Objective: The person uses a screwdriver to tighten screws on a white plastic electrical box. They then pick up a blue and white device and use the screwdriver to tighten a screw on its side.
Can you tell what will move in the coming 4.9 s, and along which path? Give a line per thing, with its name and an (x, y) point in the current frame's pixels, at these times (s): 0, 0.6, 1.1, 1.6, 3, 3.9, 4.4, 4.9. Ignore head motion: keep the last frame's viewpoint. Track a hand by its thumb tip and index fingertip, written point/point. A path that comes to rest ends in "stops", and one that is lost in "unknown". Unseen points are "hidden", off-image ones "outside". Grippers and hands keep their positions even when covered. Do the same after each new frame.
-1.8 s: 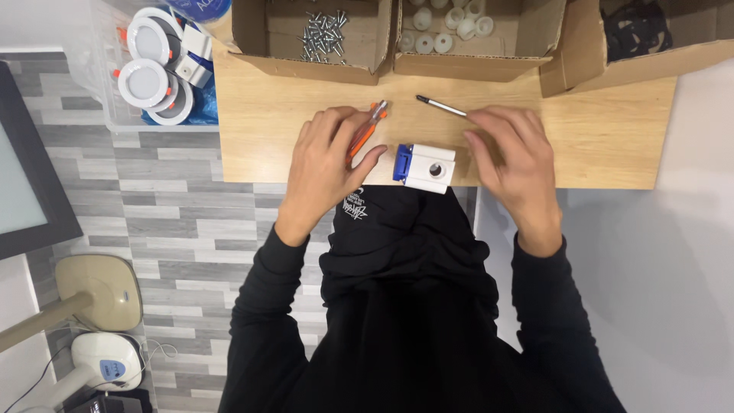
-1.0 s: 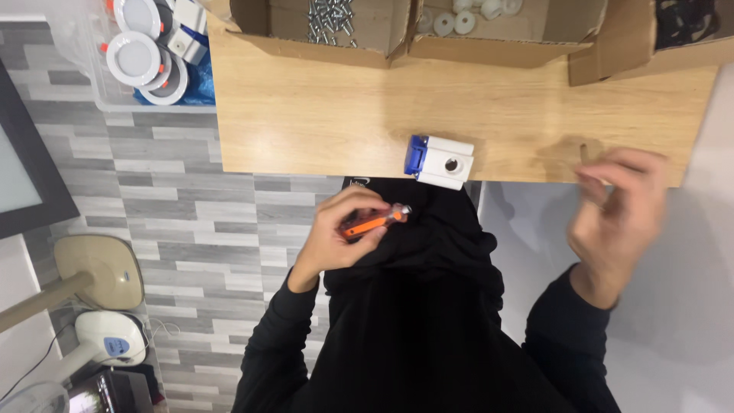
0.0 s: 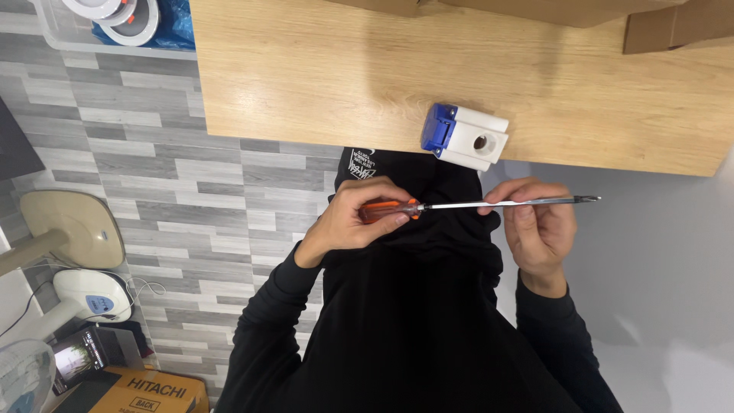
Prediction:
orange screwdriver handle: (390, 210) (409, 223) (408, 233) (467, 240) (640, 214) (621, 202) (614, 202) (605, 203)
metal screwdriver shaft: (513, 203) (504, 214) (512, 239) (529, 257) (523, 176) (508, 170) stops
white and blue electrical socket box: (464, 137) (464, 137) (464, 137) (464, 137) (435, 127) stops
left hand: (409, 218)/(414, 204) (419, 228)/(425, 221) (429, 243)/(438, 232) (495, 271)/(523, 237) (467, 163)/(442, 106) (458, 157)/(451, 106) stops
right hand: (527, 204)/(519, 202) (497, 212)/(496, 217) (469, 241)/(461, 231) (459, 255)/(456, 214) (667, 217)/(662, 207) (647, 194)/(626, 194) (623, 203)/(617, 193) (628, 206)/(608, 185)

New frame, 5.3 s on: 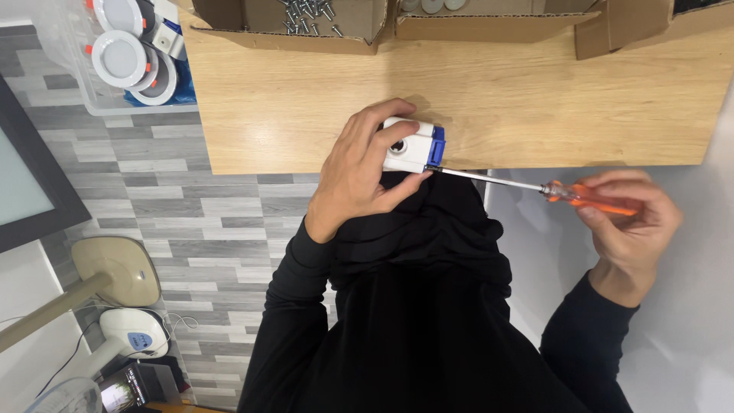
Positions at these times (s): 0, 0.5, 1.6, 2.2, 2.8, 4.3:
right hand: (581, 208)/(603, 192) (594, 202)/(599, 189) (606, 184)/(589, 187) (607, 185)/(590, 182) (622, 189)/(595, 182) (598, 207)/(606, 195)

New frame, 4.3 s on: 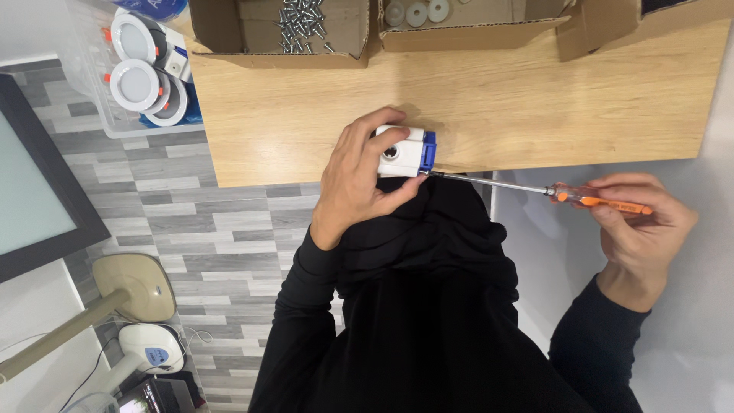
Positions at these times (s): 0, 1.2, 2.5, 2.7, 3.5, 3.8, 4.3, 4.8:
orange screwdriver handle: (602, 201) (633, 198) (617, 189) (612, 185) (604, 185) stops
metal screwdriver shaft: (490, 182) (518, 172) (497, 168) (495, 167) (490, 170) stops
left hand: (424, 173)/(404, 132) (391, 120)/(373, 99) (438, 166)/(427, 128) (437, 165)/(432, 129) stops
right hand: (593, 205)/(601, 194) (628, 213)/(646, 199) (628, 196)/(634, 181) (620, 192)/(625, 178) (621, 180)/(606, 170) (599, 184)/(601, 169) (608, 171)/(593, 169) (613, 178)/(598, 162)

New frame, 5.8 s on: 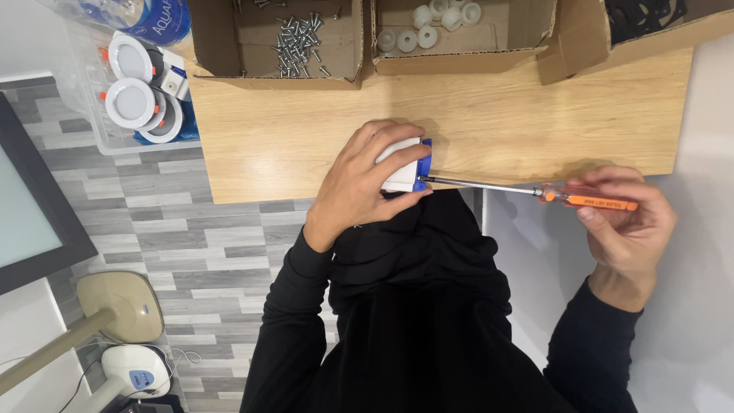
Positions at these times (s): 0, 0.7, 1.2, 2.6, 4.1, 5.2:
orange screwdriver handle: (588, 198) (590, 203) (589, 202) (586, 198) (595, 204) (616, 206)
left hand: (434, 185)/(428, 150) (434, 184)/(428, 149) (434, 184)/(428, 149) (418, 178)/(427, 149) (310, 74)/(293, 86) (432, 182)/(417, 155)
right hand: (584, 209)/(603, 190) (586, 210)/(590, 189) (576, 213)/(592, 196) (576, 207)/(583, 183) (598, 222)/(613, 215) (644, 206)/(636, 196)

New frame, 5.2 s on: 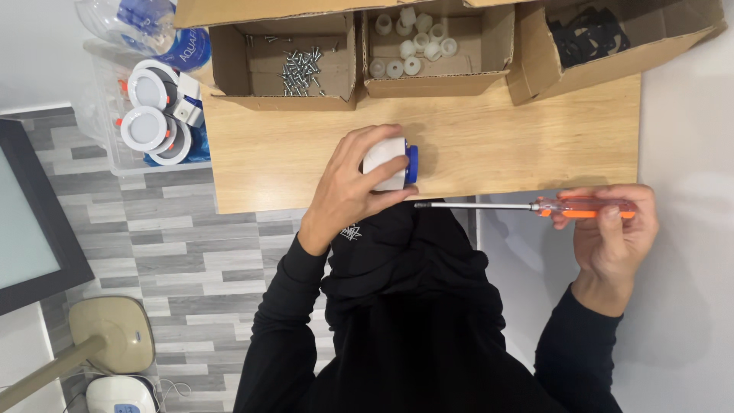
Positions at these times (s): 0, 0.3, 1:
orange screwdriver handle: (586, 209) (583, 204) (572, 198)
metal screwdriver shaft: (474, 205) (475, 194) (466, 186)
right hand: (608, 207)/(603, 200) (605, 205)/(600, 197) (595, 198)/(592, 191)

